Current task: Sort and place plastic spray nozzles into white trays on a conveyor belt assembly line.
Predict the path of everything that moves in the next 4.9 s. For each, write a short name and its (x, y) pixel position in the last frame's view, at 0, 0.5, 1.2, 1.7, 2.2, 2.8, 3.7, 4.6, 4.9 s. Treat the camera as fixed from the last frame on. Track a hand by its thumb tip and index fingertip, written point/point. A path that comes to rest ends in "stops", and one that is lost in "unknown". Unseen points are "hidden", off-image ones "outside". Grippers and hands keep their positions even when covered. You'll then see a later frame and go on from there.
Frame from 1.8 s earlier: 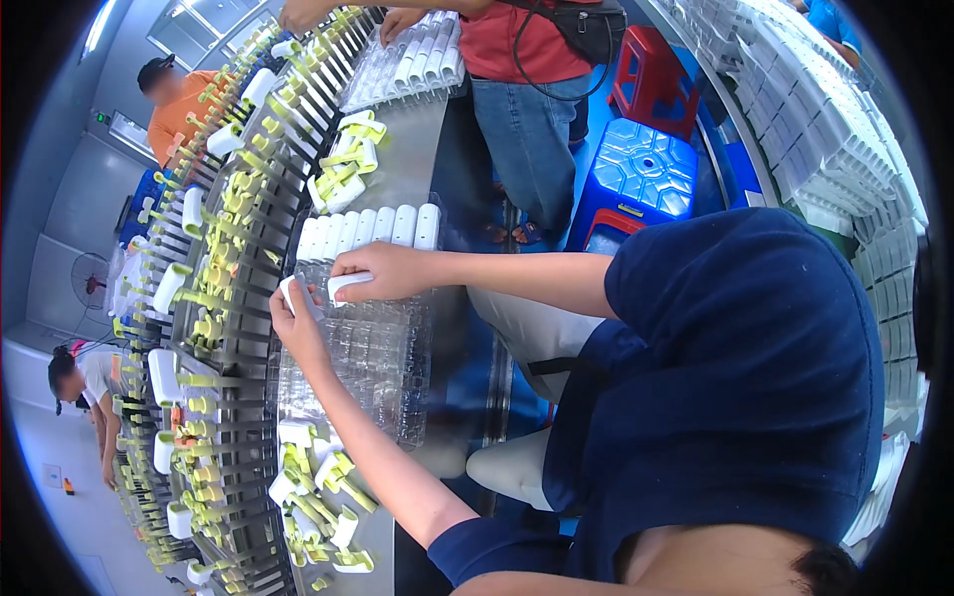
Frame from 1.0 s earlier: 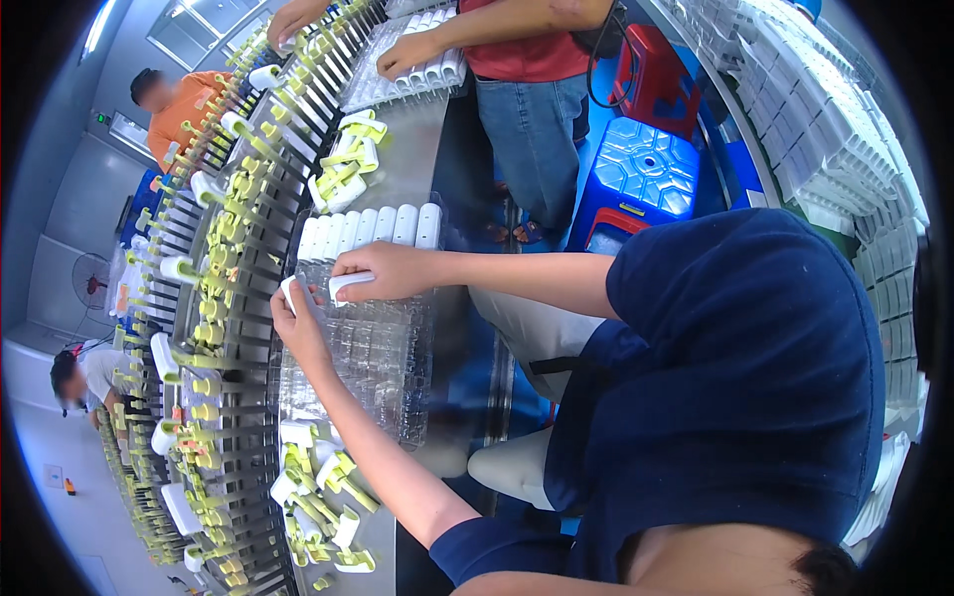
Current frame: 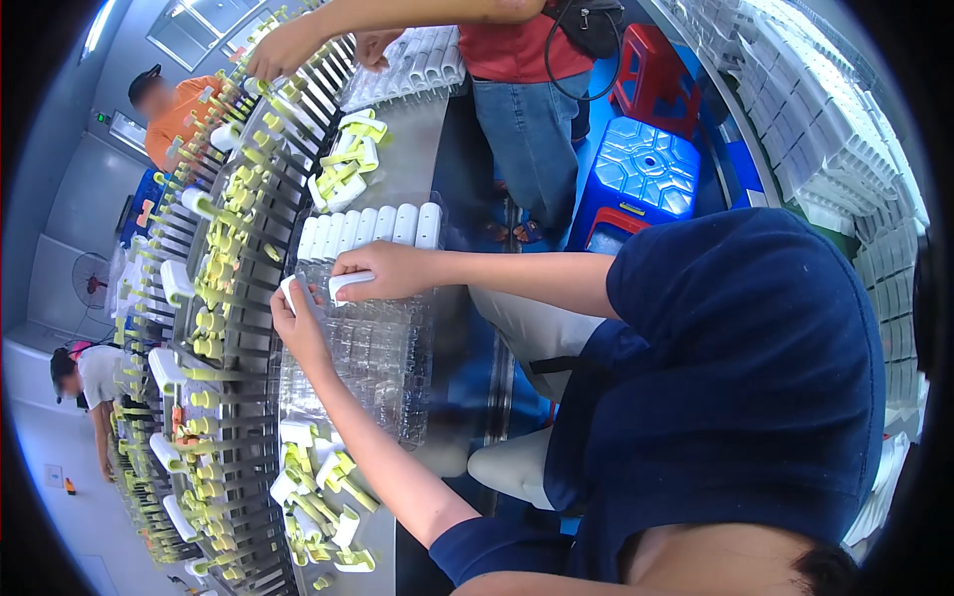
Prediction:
white plastic shell: (294, 295) (294, 295) (293, 296) (293, 296) (210, 360) (185, 545) (196, 576) hidden hidden
white plastic shell: (350, 283) (350, 283) (349, 284) (350, 284) (355, 280) (349, 285) (337, 295) (204, 171) hidden
right hand: (340, 301)/(339, 288) (340, 302)/(340, 289) (339, 302)/(339, 289) (340, 301)/(339, 288) (345, 298)/(341, 280) (342, 301)/(339, 287) (329, 314)/(329, 301) (196, 183)/(217, 161) (185, 286)/(180, 280)

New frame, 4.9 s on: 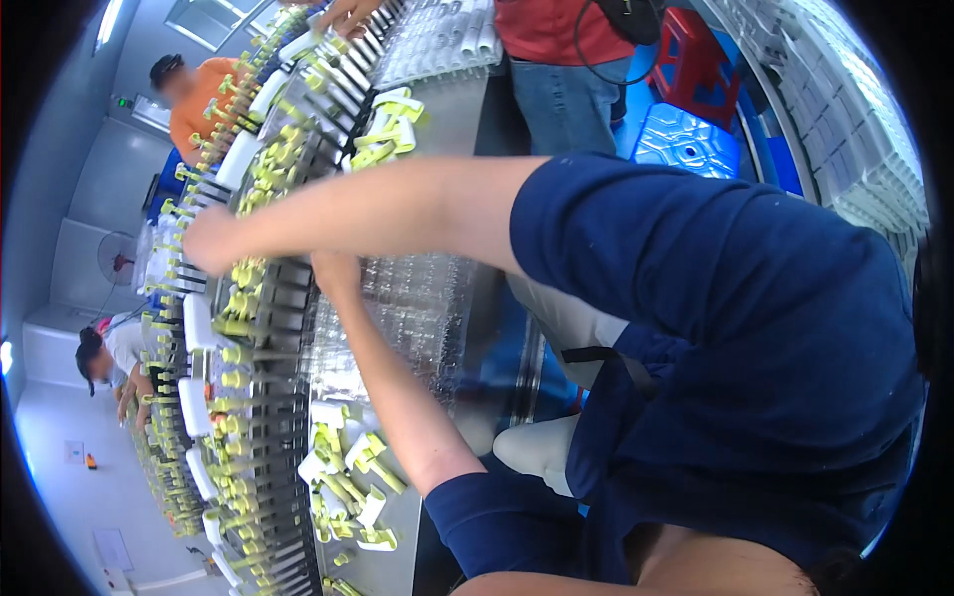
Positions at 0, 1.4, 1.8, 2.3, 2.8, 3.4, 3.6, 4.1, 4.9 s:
white plastic shell: hidden (356, 260) (364, 280) stops
left hand: (343, 232)/(329, 232) (315, 236)/(314, 237) (308, 225)/(313, 240) (308, 229)/(316, 240) (314, 221)/(320, 235) (310, 222)/(317, 234) stops
right hand: (216, 264)/(211, 257) (346, 257)/(368, 254) (340, 262)/(357, 278) (338, 274)/(359, 281) stops

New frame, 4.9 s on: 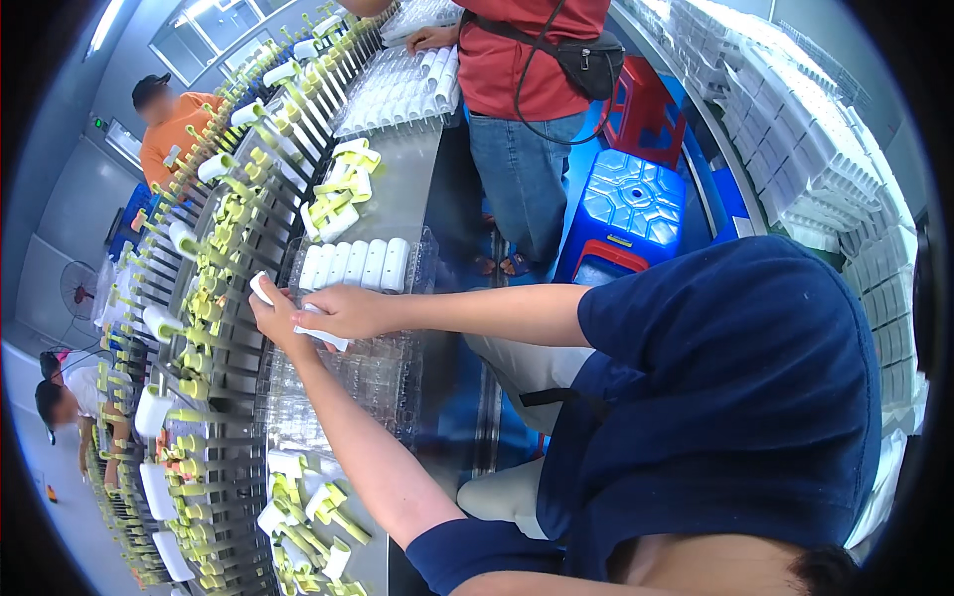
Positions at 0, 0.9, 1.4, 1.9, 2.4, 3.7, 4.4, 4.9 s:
left hand: (261, 276)/(271, 288) (257, 281)/(271, 289) (262, 277)/(272, 288) (264, 275)/(272, 288) (276, 259)/(273, 279) (275, 267)/(276, 285) (265, 275)/(273, 289) (266, 274)/(275, 288)

